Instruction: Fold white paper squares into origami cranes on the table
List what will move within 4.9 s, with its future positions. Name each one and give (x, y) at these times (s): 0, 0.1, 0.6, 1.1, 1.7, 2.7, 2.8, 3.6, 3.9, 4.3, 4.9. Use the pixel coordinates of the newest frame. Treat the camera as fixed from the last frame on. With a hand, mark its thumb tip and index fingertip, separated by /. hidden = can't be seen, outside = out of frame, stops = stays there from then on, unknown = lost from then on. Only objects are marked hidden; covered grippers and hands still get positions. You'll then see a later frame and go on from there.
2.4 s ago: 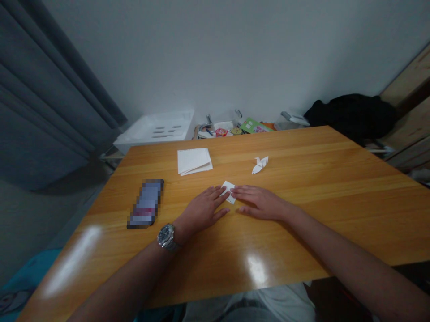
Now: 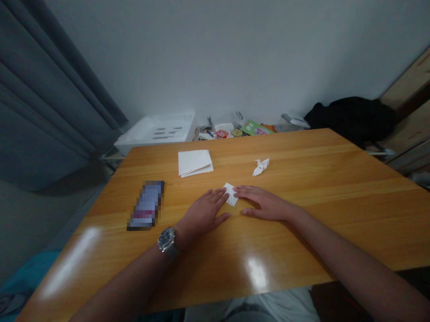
small folded white origami paper: (230, 194) (231, 194) (231, 194) (231, 193) (232, 194) (233, 196) (233, 195) (234, 197) (234, 196) (235, 197) (240, 196)
left hand: (230, 216)/(230, 196) (230, 216)/(230, 196) (230, 216)/(229, 196) (231, 214)/(230, 195) (230, 209)/(230, 196) (229, 208)/(232, 197) (229, 206)/(232, 197) (232, 207)/(233, 199) (228, 200)/(229, 200) (229, 198)/(228, 199) (232, 208)/(237, 201)
right hand: (244, 215)/(234, 196) (244, 215)/(234, 198) (243, 214)/(233, 201) (243, 208)/(234, 197) (244, 205)/(236, 198) (244, 201)/(241, 203) (244, 201)/(241, 203) (243, 197)/(240, 198) (242, 198)/(239, 195) (242, 196)/(240, 195) (244, 193)/(240, 192)

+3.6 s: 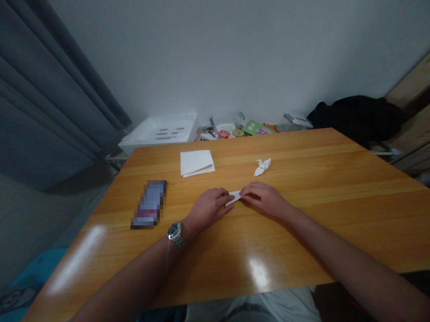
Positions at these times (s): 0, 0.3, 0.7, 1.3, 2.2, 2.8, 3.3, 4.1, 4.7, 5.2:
left hand: (233, 206)/(234, 199) (229, 200)/(230, 200) (230, 197)/(229, 199) (233, 207)/(238, 201) (231, 207)/(233, 198) (231, 204)/(232, 199) (232, 211)/(235, 204) (237, 218)/(245, 208) stops

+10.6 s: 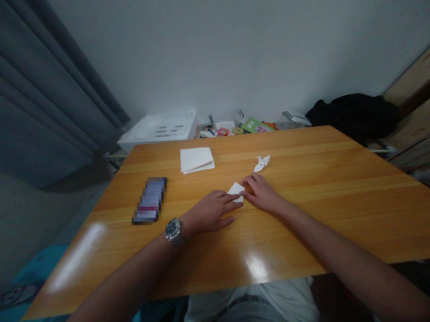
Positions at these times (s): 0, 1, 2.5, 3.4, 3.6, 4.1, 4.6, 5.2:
left hand: (235, 220)/(244, 206) (235, 220)/(245, 206) (238, 219)/(245, 204) (229, 203)/(232, 196) (230, 200)/(230, 196) (229, 195)/(227, 195) (228, 194)/(226, 196) (231, 205)/(235, 198)
right hand: (241, 191)/(242, 185) (242, 194)/(243, 188) (242, 194)/(237, 189) (242, 195)/(235, 195) (240, 198)/(235, 199) (236, 205)/(231, 201) (236, 203)/(230, 201) (241, 199)/(233, 199)

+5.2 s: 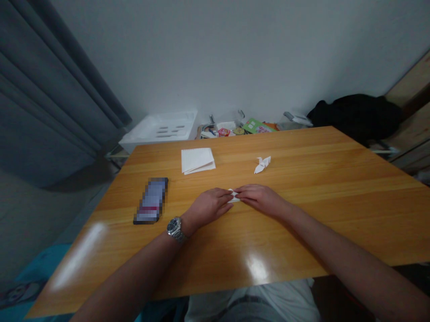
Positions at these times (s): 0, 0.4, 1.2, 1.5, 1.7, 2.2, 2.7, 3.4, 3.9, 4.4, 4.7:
right hand: (242, 200)/(234, 200) (245, 194)/(238, 194) (243, 194)/(235, 185) (242, 195)/(234, 185) (242, 195)/(234, 184) (242, 194)/(234, 184) (242, 201)/(234, 187) (243, 191)/(236, 183) (244, 191)/(236, 183) (243, 193)/(235, 185) (243, 187)/(236, 180)

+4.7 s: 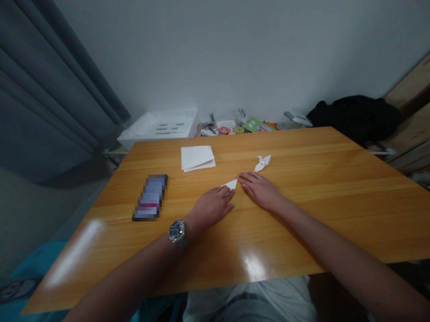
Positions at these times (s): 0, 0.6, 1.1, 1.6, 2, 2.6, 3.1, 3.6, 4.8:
right hand: (243, 185)/(236, 178) (242, 192)/(233, 184) (242, 193)/(232, 185) (241, 194)/(232, 185) (243, 192)/(234, 183) (239, 199)/(231, 186) (239, 198)/(231, 183) (240, 191)/(235, 178) (240, 204)/(233, 193)

